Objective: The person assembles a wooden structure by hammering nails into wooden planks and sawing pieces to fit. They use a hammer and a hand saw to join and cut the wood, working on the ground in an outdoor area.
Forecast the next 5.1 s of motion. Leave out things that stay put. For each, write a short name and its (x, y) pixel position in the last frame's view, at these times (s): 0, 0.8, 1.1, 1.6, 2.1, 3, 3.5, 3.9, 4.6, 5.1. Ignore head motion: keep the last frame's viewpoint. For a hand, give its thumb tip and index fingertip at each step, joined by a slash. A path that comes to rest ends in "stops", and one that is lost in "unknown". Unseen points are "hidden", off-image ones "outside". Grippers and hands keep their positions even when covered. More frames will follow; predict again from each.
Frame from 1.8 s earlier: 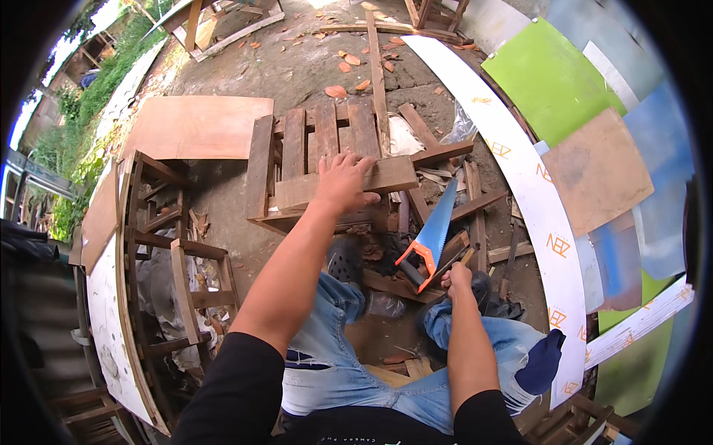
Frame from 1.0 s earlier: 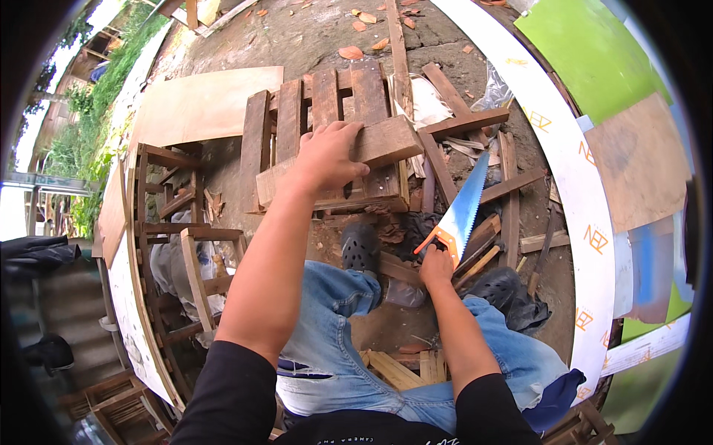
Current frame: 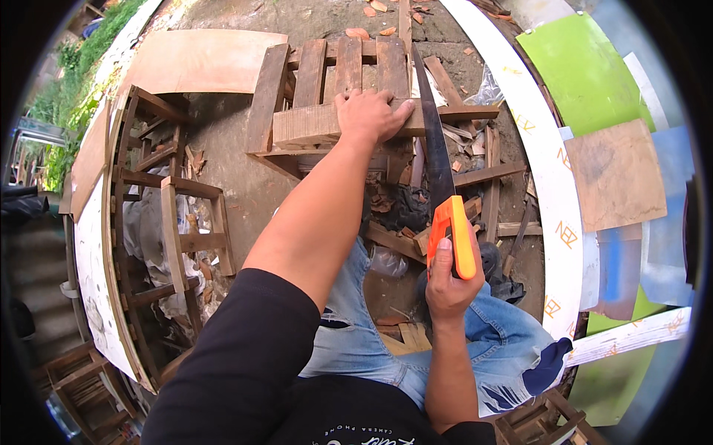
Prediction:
hand saw with orange handle: (441, 184) (428, 189) (424, 189) (431, 187) (431, 186) (429, 177) (430, 190) (429, 179) (431, 194) (434, 203)
right hand: (444, 243)/(459, 218) (424, 249)/(443, 223) (412, 252)/(437, 222) (430, 250)/(445, 225) (430, 248)/(447, 220) (427, 236)/(445, 209) (426, 249)/(444, 220) (429, 242)/(445, 215) (428, 250)/(445, 221) (432, 264)/(445, 236)

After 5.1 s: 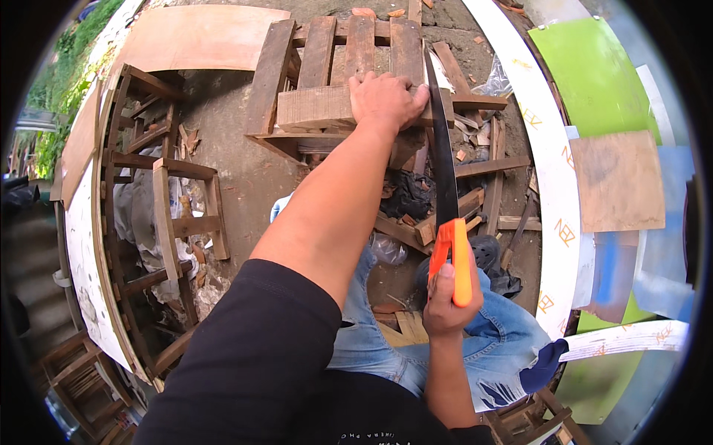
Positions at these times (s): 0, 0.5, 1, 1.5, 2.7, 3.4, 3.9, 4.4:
hand saw with orange handle: (447, 198) (447, 188) (449, 183) (454, 193) (454, 171) (449, 202) stops
left hand: (422, 91)/(404, 89) (421, 91)/(402, 90) (412, 134)/(401, 88) stops
right hand: (441, 262)/(456, 234) (444, 244)/(458, 219) (442, 242)/(467, 213) (462, 244)/(477, 220) (466, 216)/(478, 192) (451, 265)/(468, 238) (457, 259)/(470, 234) (451, 265)/(468, 237)

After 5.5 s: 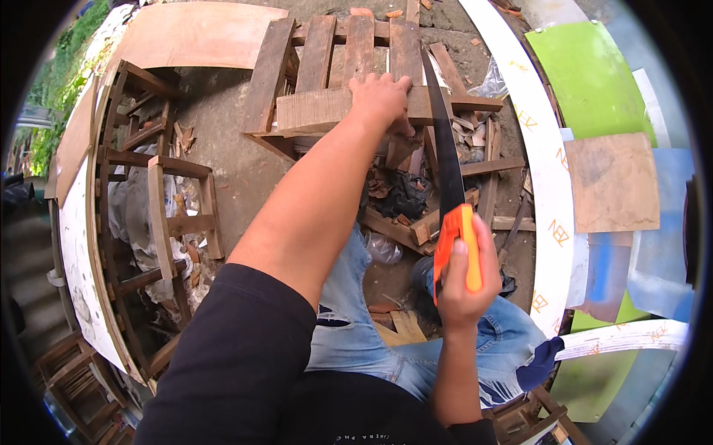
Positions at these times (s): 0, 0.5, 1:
right hand: (460, 240)/(473, 215) (455, 262)/(470, 234) (465, 254)/(479, 226)

